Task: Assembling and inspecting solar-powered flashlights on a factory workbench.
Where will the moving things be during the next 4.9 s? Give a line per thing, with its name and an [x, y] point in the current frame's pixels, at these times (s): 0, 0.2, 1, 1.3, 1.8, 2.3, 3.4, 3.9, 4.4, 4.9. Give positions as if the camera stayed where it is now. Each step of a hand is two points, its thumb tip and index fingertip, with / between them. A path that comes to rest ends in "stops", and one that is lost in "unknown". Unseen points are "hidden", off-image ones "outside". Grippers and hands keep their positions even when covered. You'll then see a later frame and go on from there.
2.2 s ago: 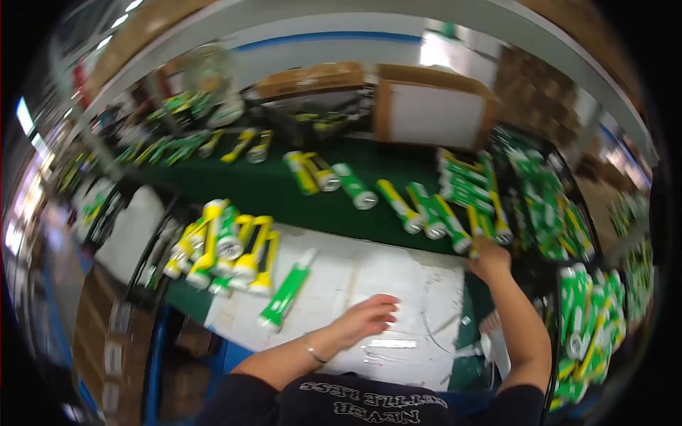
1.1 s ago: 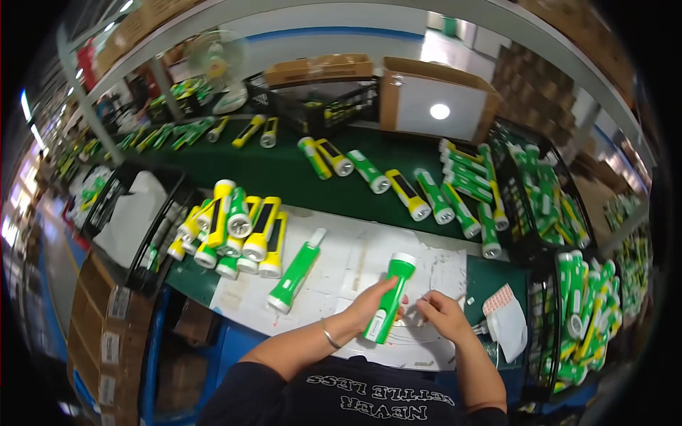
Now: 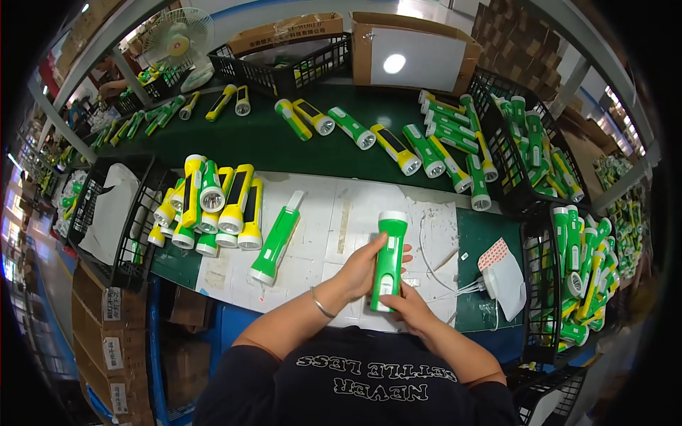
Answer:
green and yellow solar flashlight: [388, 261] [392, 283] [392, 280] [382, 267] [382, 250] [372, 242] [378, 252] [375, 233] [389, 234] [388, 232]
left hand: [385, 235]/[402, 241] [392, 233]/[410, 236] [397, 243]/[407, 240] [383, 247]/[390, 252] [387, 237]/[389, 232] [348, 215]/[381, 225] [360, 284]/[362, 253] [379, 259]/[365, 233] [392, 262]/[379, 234] [381, 254]/[374, 226]
right hand: [379, 296]/[375, 285] [387, 315]/[373, 316] [373, 305]/[370, 316] [381, 292]/[372, 306] [392, 279]/[400, 278] [368, 280]/[395, 280] [405, 270]/[403, 226] [417, 230]/[428, 226] [408, 241]/[408, 246] [404, 244]/[408, 251]

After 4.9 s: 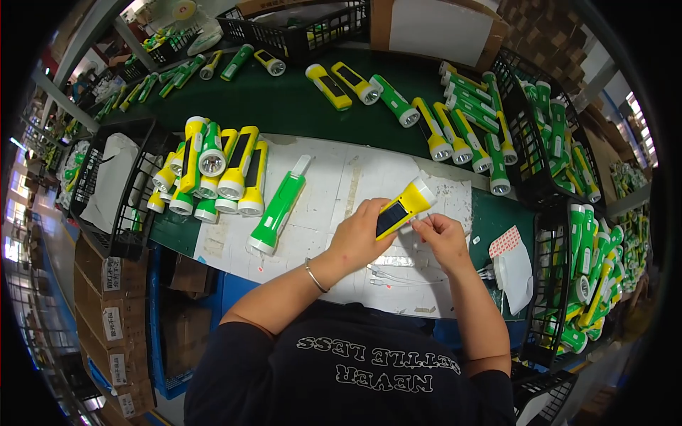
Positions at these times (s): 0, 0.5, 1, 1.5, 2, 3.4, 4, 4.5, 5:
green and yellow solar flashlight: [400, 212] [542, 125] [545, 132] hidden hidden hidden hidden hidden hidden
green and yellow solar flashlight: [430, 128] [430, 128] [430, 128] [431, 131] [376, 268] [390, 239] [382, 233] [369, 229] [387, 236]
left hand: [391, 235]/[385, 204] [388, 205]/[387, 182] [369, 201]/[371, 188] [380, 204]/[383, 191] [411, 237]/[412, 212] [383, 214]/[396, 224] [371, 203]/[390, 210] [379, 212]/[380, 207] [352, 253]/[362, 225]
right hand: [416, 227]/[419, 235] [535, 153]/[537, 156] [499, 114]/[508, 102] [438, 157]/[451, 138] [441, 200]/[442, 190] [416, 261]/[410, 264] [389, 278]/[397, 275] [381, 244]/[401, 254] [419, 257]/[424, 211]

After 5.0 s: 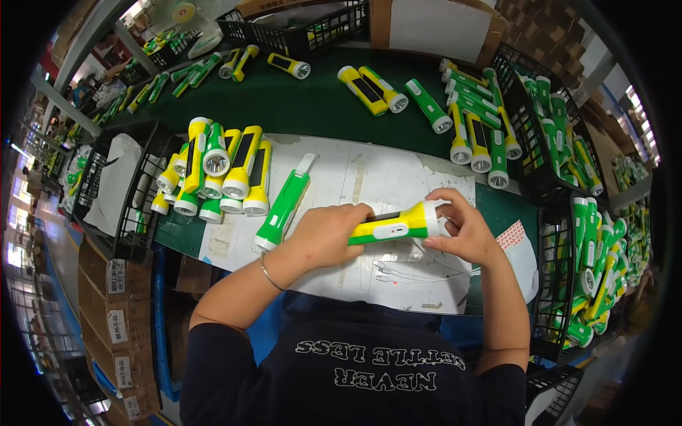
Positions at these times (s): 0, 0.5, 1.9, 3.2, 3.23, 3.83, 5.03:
green and yellow solar flashlight: [394, 225] [382, 210] [391, 195] hidden hidden hidden hidden
green and yellow solar flashlight: [497, 158] [497, 158] [497, 158] [425, 253] [422, 255] [387, 226] [388, 219]
left hand: [358, 246]/[367, 218] [378, 248]/[375, 213] [392, 211]/[385, 195] [435, 247]/[442, 220] [436, 248]/[446, 233] [389, 199]/[402, 210] [392, 198]/[399, 197]
right hand: [426, 248]/[429, 202] [406, 229]/[416, 210] [401, 248]/[405, 239] [464, 245]/[461, 208] [456, 245]/[453, 211] [419, 246]/[425, 238] [397, 236]/[423, 243]

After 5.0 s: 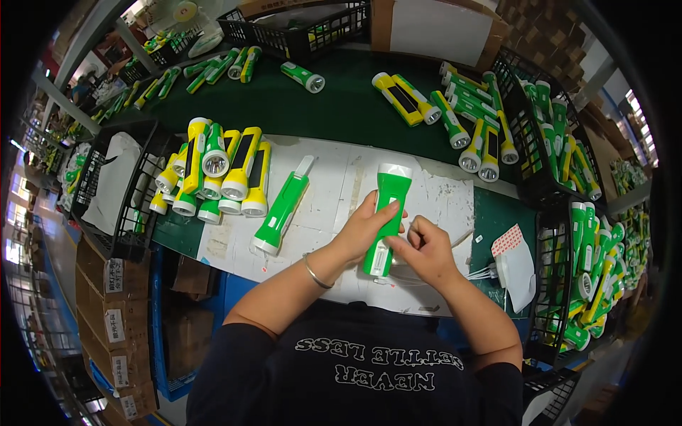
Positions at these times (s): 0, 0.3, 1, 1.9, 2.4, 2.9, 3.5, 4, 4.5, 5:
green and yellow solar flashlight: [386, 222] [388, 227] [378, 225] [403, 215] [401, 194] [406, 199] [397, 248] [392, 254] [358, 248] [363, 253]
left hand: [391, 201]/[397, 200] [401, 237]/[397, 217] [381, 247]/[378, 215] [394, 238]/[391, 200] [414, 221]/[399, 181] [415, 234]/[395, 191] [427, 246]/[428, 214] [417, 254]/[417, 246] [363, 212]/[396, 211] [371, 221]/[393, 224]
right hand: [395, 239]/[420, 246] [420, 221]/[425, 203] [404, 236]/[412, 220] [419, 228]/[419, 233] [415, 238]/[413, 224] [435, 216]/[437, 217] [454, 197]/[440, 190] [439, 225]/[444, 245] [403, 241]/[420, 241] [396, 241]/[402, 235]

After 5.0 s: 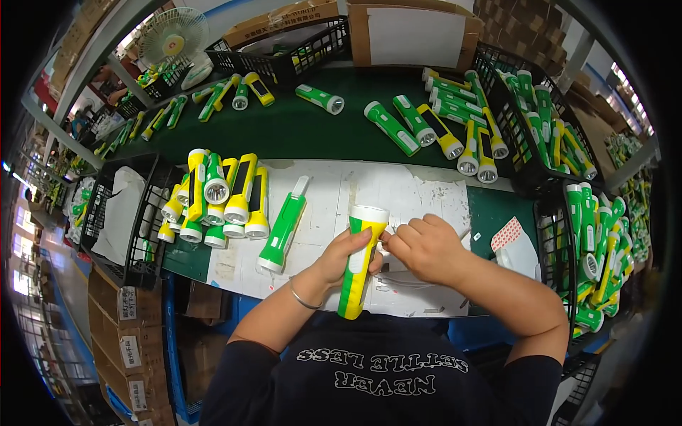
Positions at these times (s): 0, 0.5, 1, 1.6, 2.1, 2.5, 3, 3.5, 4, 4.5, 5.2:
green and yellow solar flashlight: [360, 262] [351, 239] [368, 254] [371, 250] [374, 238] [529, 136] [378, 242] [481, 227] [548, 124] hidden hidden
green flashlight with open white flap: [282, 231] [282, 231] [282, 231] [282, 231] [282, 231] [282, 231] [282, 231] [282, 231] [280, 229] [292, 248] [194, 250]
left hand: [364, 231]/[387, 232] [325, 198]/[366, 197] [340, 214]/[389, 212] [344, 216]/[388, 215] [335, 206]/[372, 199] [330, 211]/[343, 195] [365, 263]/[360, 178] [358, 251]/[326, 182] [301, 229]/[283, 200] [314, 249]/[328, 228] [282, 272]/[245, 232]
right hand: [391, 248]/[396, 241] [423, 235]/[416, 230] [384, 258]/[372, 247] [387, 247]/[381, 254] [382, 280]/[384, 266] [517, 165]/[524, 157] [400, 282]/[410, 254] [471, 207]/[468, 206] [546, 127]/[559, 122] [364, 193]/[357, 201] [323, 249]/[304, 251]

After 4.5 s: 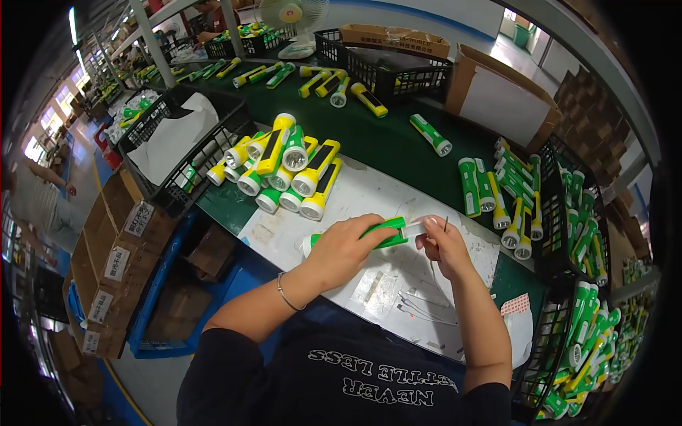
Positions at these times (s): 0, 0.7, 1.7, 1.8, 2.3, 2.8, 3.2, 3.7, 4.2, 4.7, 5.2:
green flashlight with open white flap: [358, 237] [283, 195] [71, 323] [68, 331] hidden hidden hidden hidden hidden hidden hidden
green and yellow solar flashlight: [469, 186] [469, 186] [469, 186] [469, 186] [469, 186] [469, 186] [468, 184] [427, 223] [410, 247] [415, 260] [424, 262]
left hand: [367, 248]/[390, 235] [347, 252]/[327, 204] [101, 289]/[100, 278] [101, 292]/[100, 283] [98, 303]/[91, 291] [77, 319]/[72, 304] [269, 236]/[261, 217] [420, 222]/[426, 226] [417, 229]/[428, 241] [420, 242]/[426, 253] [426, 243]/[433, 259]
right hand: [428, 220]/[416, 224] [386, 249]/[366, 244] [325, 294]/[316, 299] [323, 295]/[314, 299] [327, 293]/[319, 299] [314, 301]/[304, 302] [455, 211]/[472, 200] [449, 248]/[450, 259] [414, 308]/[411, 287] [421, 308]/[412, 309] [428, 299]/[425, 301]

